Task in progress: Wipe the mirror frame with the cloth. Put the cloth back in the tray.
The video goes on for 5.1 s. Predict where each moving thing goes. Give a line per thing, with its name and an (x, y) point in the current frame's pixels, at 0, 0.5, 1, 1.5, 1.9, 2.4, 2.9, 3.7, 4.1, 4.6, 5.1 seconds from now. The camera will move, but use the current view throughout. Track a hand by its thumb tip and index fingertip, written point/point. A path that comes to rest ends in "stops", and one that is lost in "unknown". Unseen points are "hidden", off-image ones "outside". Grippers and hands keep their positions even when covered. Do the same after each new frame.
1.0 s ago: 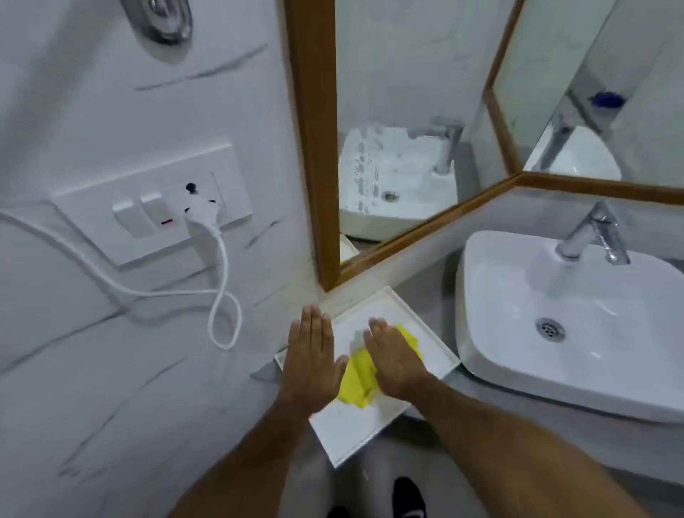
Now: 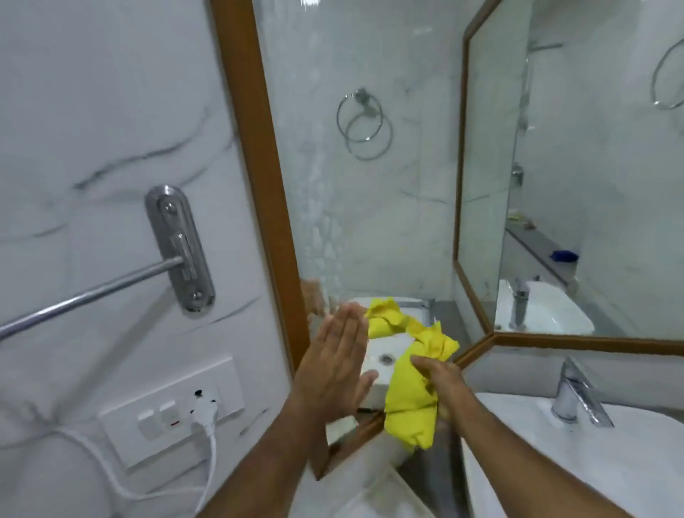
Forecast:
yellow cloth: (417, 387) outside outside outside (325, 56) (333, 151) (335, 205) (341, 283) (346, 326) (350, 380) (378, 454)
left hand: (373, 374)/(359, 320) outside outside outside (228, 39)/outside (254, 109)/(236, 12) (261, 162)/(253, 83) (285, 251)/(271, 195) (289, 300)/(280, 252) (294, 335)/(281, 287) (316, 466)/(300, 411)
right hand: (408, 363)/(409, 359) outside outside outside (297, 92)/(277, 19) (308, 181)/(289, 131) (300, 237)/(296, 187) (311, 309)/(307, 270) (324, 354)/(315, 318) (335, 406)/(324, 372) (377, 476)/(354, 465)

